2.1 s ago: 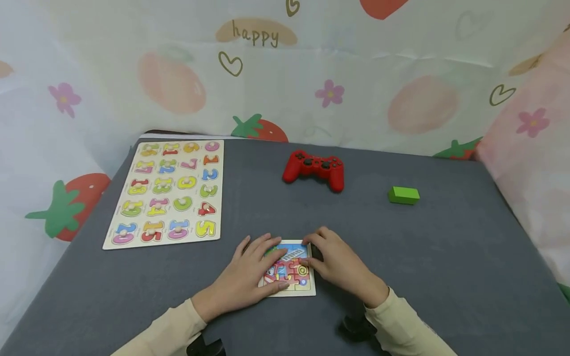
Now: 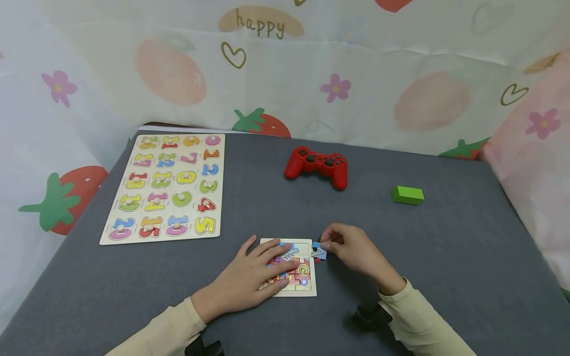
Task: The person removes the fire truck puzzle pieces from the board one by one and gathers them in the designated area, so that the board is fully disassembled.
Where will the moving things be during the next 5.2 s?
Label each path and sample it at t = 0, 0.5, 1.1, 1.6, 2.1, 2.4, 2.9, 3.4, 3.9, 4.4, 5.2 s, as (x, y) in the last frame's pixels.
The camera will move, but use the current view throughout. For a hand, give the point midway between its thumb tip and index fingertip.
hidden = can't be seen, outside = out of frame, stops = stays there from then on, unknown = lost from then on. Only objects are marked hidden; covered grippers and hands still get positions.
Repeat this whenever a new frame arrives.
blue puzzle piece with white ladder: (319, 251) (352, 245) (367, 246) (372, 246) stops
red puzzle piece with yellow hose: (303, 268) (303, 268) (303, 268) (303, 268) (303, 268) (303, 268) (303, 268) (303, 268) (302, 266) (301, 267) (318, 261)
right hand: (316, 240) (347, 234) (358, 240) (361, 242) (360, 241) (321, 258) (302, 261) (302, 262) (302, 258) (301, 254) (318, 249)

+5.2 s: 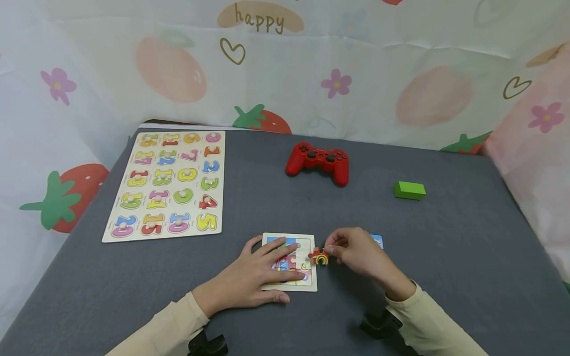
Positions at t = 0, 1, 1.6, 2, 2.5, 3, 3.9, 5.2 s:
red puzzle piece with yellow hose: (320, 257) (379, 265) stops
corner puzzle piece with rear wheel: (305, 279) (305, 279) (305, 279) (305, 279) (305, 279) (305, 279) (302, 277) (384, 290)
left hand: (293, 280) (293, 275) (293, 275) (292, 275) (288, 263) stops
right hand: (320, 245) (373, 252) (373, 252) (357, 254) (302, 269) (302, 271) (304, 264) (377, 277)

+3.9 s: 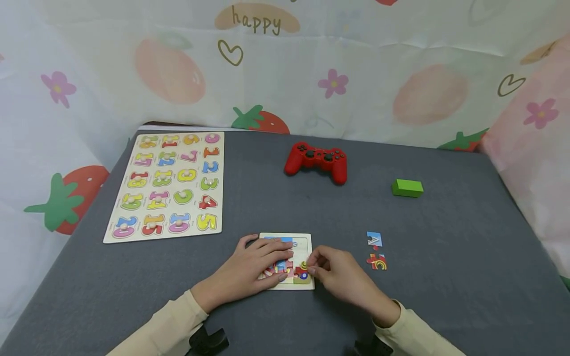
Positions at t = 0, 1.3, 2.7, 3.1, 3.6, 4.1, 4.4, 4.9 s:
corner puzzle piece with rear wheel: (302, 275) (383, 287) hidden hidden (382, 283) stops
right hand: (304, 262) (376, 274) (314, 246) (290, 243) (290, 244) (290, 239) (289, 237) (302, 233)

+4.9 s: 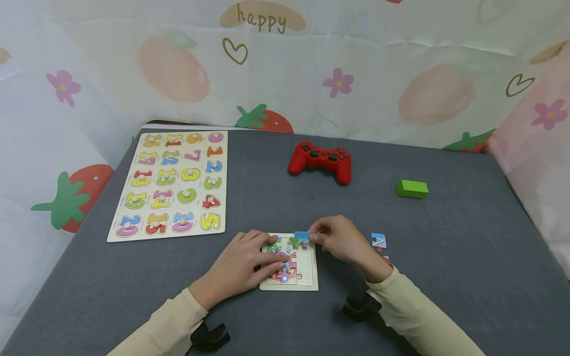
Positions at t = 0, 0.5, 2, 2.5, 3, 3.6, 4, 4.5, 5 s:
blue puzzle piece with green tab: (301, 239) (350, 235) stops
red and blue puzzle piece: (290, 263) (290, 263) (290, 263) (290, 263) (290, 263) (290, 263) (289, 261) (290, 261) (314, 258)
right hand: (305, 233) (350, 229) (346, 235) (339, 221) (293, 253) (288, 257) (290, 252) (291, 248) (313, 245)

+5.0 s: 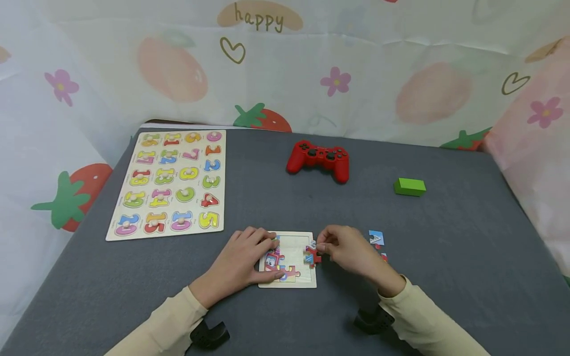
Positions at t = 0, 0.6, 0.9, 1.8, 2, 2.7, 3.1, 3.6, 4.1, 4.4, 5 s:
red and blue puzzle piece: (312, 255) (356, 259) stops
red puzzle piece with front wheel: (289, 276) (289, 276) (289, 276) (289, 276) (289, 276) (289, 276) (285, 275) (294, 275) (344, 280) (353, 287) (356, 288)
right hand: (311, 243) (352, 247) (349, 247) (323, 248) (298, 261) (289, 267) (289, 263) (297, 261) (342, 266) (351, 272) (353, 273)

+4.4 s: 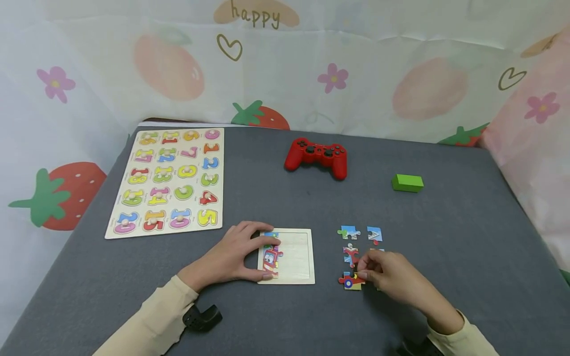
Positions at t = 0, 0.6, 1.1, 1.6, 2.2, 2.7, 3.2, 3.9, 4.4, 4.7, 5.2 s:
blue and green corner puzzle piece: (272, 235) (272, 235) (272, 235) (272, 235) (272, 235) (269, 239) (269, 238) (314, 229) (322, 232) stops
left hand: (274, 254) (275, 251) (273, 248) (271, 238) (271, 236) (270, 236) (270, 236) (271, 237) (271, 239) (272, 240) (272, 243)
right hand: (350, 267) (352, 269) (342, 263) (282, 233) (274, 240) (274, 239) (274, 240) (314, 231) (322, 232) (321, 232) (312, 224)

